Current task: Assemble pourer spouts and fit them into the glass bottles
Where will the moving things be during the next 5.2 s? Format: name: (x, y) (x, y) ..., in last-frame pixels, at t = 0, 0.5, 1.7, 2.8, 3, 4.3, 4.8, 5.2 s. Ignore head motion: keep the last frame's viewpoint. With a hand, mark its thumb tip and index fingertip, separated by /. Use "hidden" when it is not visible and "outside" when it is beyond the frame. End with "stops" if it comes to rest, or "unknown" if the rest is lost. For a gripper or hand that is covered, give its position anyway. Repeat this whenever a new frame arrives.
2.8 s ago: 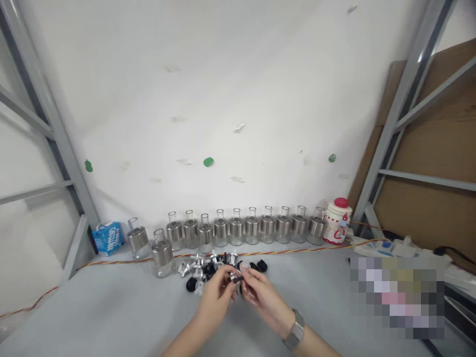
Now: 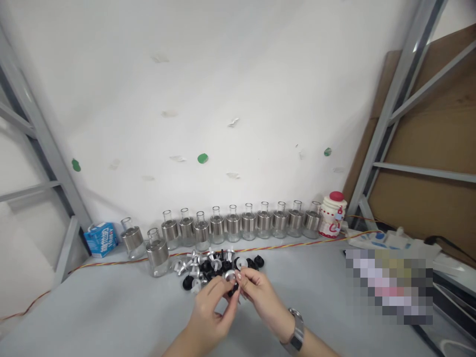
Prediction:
glass bottle with steel sleeve: (157, 254) (157, 254) (157, 254) (157, 254) (157, 254) (236, 299) stops
pourer spout with black flip lid: (232, 284) (235, 281) (238, 280) (229, 280) (230, 278) (237, 259) (236, 265) (238, 267)
left hand: (234, 297)/(241, 291) (233, 280)/(234, 288) (235, 279)/(233, 276) (197, 250)/(189, 240) (172, 242)/(136, 241) (247, 321)/(241, 266) (245, 321)/(241, 271) (246, 317)/(242, 270)
right hand: (237, 273)/(240, 290) (237, 268)/(237, 271) (240, 264)/(231, 278) (229, 276)/(230, 282) (234, 270)/(227, 277) (244, 259)/(230, 255) (236, 271)/(226, 262) (239, 291)/(237, 255)

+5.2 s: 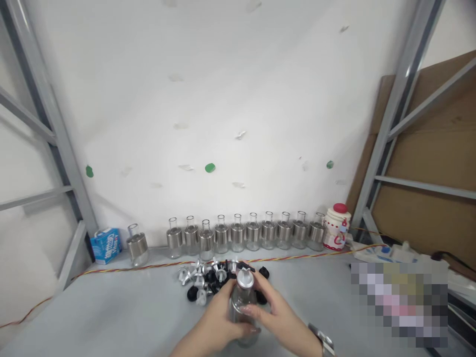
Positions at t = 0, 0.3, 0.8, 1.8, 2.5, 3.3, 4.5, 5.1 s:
glass bottle with steel sleeve: (244, 308) (242, 307) (240, 303) (239, 300) (239, 311) (241, 311) (228, 308) (233, 310)
pourer spout with black flip lid: (245, 277) (243, 274) (241, 273) (238, 272) (237, 281) (237, 281) (224, 277) (227, 278)
left hand: (253, 330)/(249, 281) (250, 330)/(244, 279) (247, 313)/(243, 283) unknown
right hand: (247, 302)/(244, 264) (246, 296)/(242, 268) (237, 290)/(241, 267) (241, 298)/(241, 267) (233, 318)/(243, 285) (230, 320)/(234, 275) (226, 334)/(225, 281) (227, 330)/(229, 277)

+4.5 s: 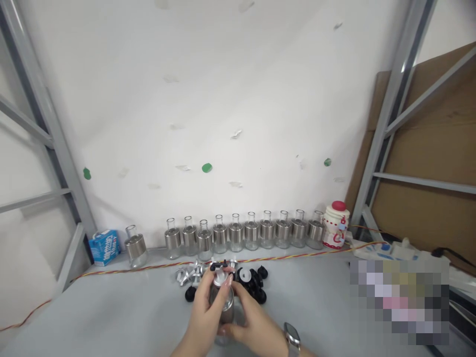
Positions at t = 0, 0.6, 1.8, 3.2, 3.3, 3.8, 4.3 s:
glass bottle with steel sleeve: (225, 308) (228, 310) (226, 319) (235, 305) (232, 304) (231, 294) (232, 290)
pourer spout with black flip lid: (221, 277) (224, 277) (224, 284) (233, 273) (231, 271) (230, 262) (226, 245)
left hand: (228, 280)/(230, 271) (235, 286)/(222, 256) (227, 287)/(226, 272) (244, 313)/(235, 265) (241, 321)/(237, 270) (234, 310)/(236, 275) (232, 280)/(233, 277)
right hand: (224, 335)/(223, 281) (224, 331)/(227, 277) (227, 355)/(225, 274) (227, 327)/(224, 282) (226, 331)/(225, 285) (231, 306)/(232, 282) (234, 301)/(232, 286)

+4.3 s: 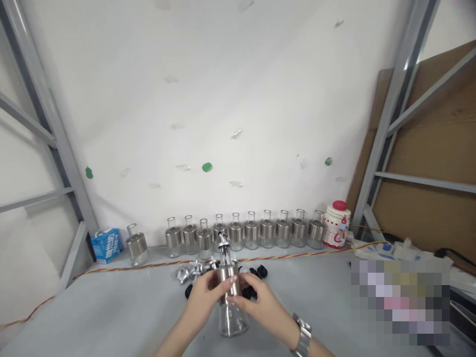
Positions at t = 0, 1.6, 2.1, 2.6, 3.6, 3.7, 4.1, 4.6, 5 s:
glass bottle with steel sleeve: (230, 288) (152, 248) (155, 243) stops
pourer spout with black flip lid: (224, 244) (149, 232) (153, 222) stops
black rubber stopper: hidden hidden hidden hidden hidden hidden (228, 289) (228, 277) (219, 268)
left hand: (231, 279)/(232, 276) (161, 250)/(149, 245) (163, 255)/(148, 244) (167, 261)/(155, 247) (230, 287)/(232, 265) (236, 298)/(236, 268) (227, 296)/(234, 282) (232, 278)/(228, 274) (222, 268)/(221, 262)
right hand: (232, 299)/(231, 285) (233, 300)/(228, 291) (231, 303)/(226, 295) (230, 307)/(226, 307) (245, 272)/(244, 278) (243, 271)/(246, 277) (256, 258)/(259, 272) (256, 258)/(260, 272) (253, 260)/(248, 272)

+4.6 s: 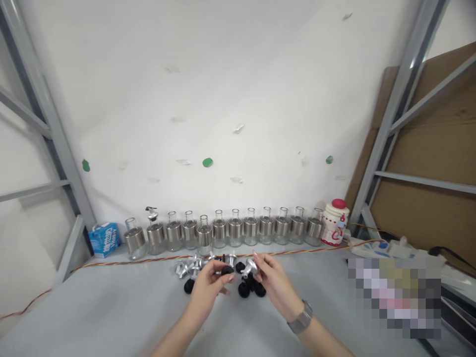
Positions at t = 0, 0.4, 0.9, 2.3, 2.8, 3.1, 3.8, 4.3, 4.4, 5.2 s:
silver metal spout top: (250, 267) (247, 271) (240, 287) (241, 279) (244, 286) (242, 281) (240, 284) stops
black rubber stopper: (227, 272) (218, 263) (222, 266) (235, 281) (237, 289) stops
left hand: (231, 273)/(228, 269) (221, 263)/(220, 257) (220, 263)/(223, 254) (237, 286)/(235, 291) (238, 294)/(237, 297) (235, 290)/(235, 285) (233, 275)/(236, 293) (233, 288)/(235, 296) (233, 289)/(236, 296) (236, 279)/(237, 295)
right hand: (255, 254)/(259, 267) (252, 256)/(247, 268) (239, 274)/(239, 274) (250, 276)/(244, 261) (249, 281)/(241, 268) (245, 268)/(247, 281) (245, 283)/(244, 292) (243, 278)/(246, 295) (243, 276)/(244, 293) (245, 290)/(245, 301)

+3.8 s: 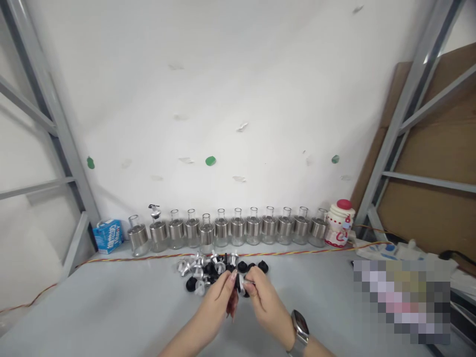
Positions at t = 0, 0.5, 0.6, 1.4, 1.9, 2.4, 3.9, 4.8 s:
left hand: (235, 274)/(237, 293) (235, 287)/(237, 295) (235, 288)/(238, 295) (238, 278)/(239, 294) (237, 288)/(239, 292) (230, 271)/(234, 292) (235, 275)/(244, 289) (238, 281)/(240, 298)
right hand: (248, 283)/(246, 291) (245, 278)/(248, 294) (245, 276)/(246, 292) (247, 289)/(247, 300) (246, 273)/(247, 293) (242, 281)/(240, 287) (250, 272)/(244, 288) (243, 280)/(246, 302)

